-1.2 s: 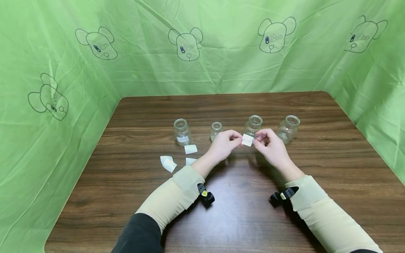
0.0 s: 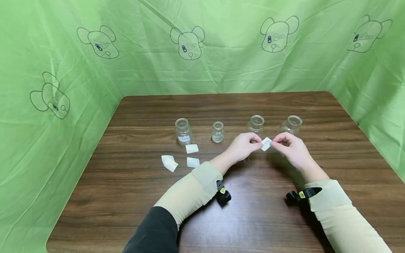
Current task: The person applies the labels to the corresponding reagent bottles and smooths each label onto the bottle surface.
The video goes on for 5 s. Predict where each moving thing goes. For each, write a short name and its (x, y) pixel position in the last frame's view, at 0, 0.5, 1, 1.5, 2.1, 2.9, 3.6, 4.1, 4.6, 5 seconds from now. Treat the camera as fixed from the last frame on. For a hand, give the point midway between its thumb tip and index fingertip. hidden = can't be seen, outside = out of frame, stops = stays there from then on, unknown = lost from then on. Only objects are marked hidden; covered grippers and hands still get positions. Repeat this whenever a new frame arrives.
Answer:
small white printed label: (266, 144) (278, 141) (286, 142) (292, 143) (291, 140) (290, 138) stops
left hand: (263, 144) (273, 141) (281, 141) (287, 142) (285, 138) stops
right hand: (274, 143) (286, 143) (293, 143) (299, 143) (299, 140) stops

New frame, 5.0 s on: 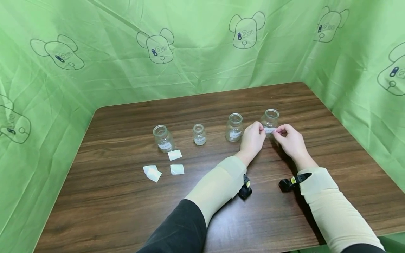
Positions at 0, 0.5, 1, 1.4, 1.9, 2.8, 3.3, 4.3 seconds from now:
left hand: (264, 130) (263, 126) (266, 123) (264, 123) (265, 125) (266, 123) (263, 124) (256, 112)
right hand: (277, 132) (275, 122) (275, 124) (278, 124) (275, 126) (277, 126) (277, 124) (284, 110)

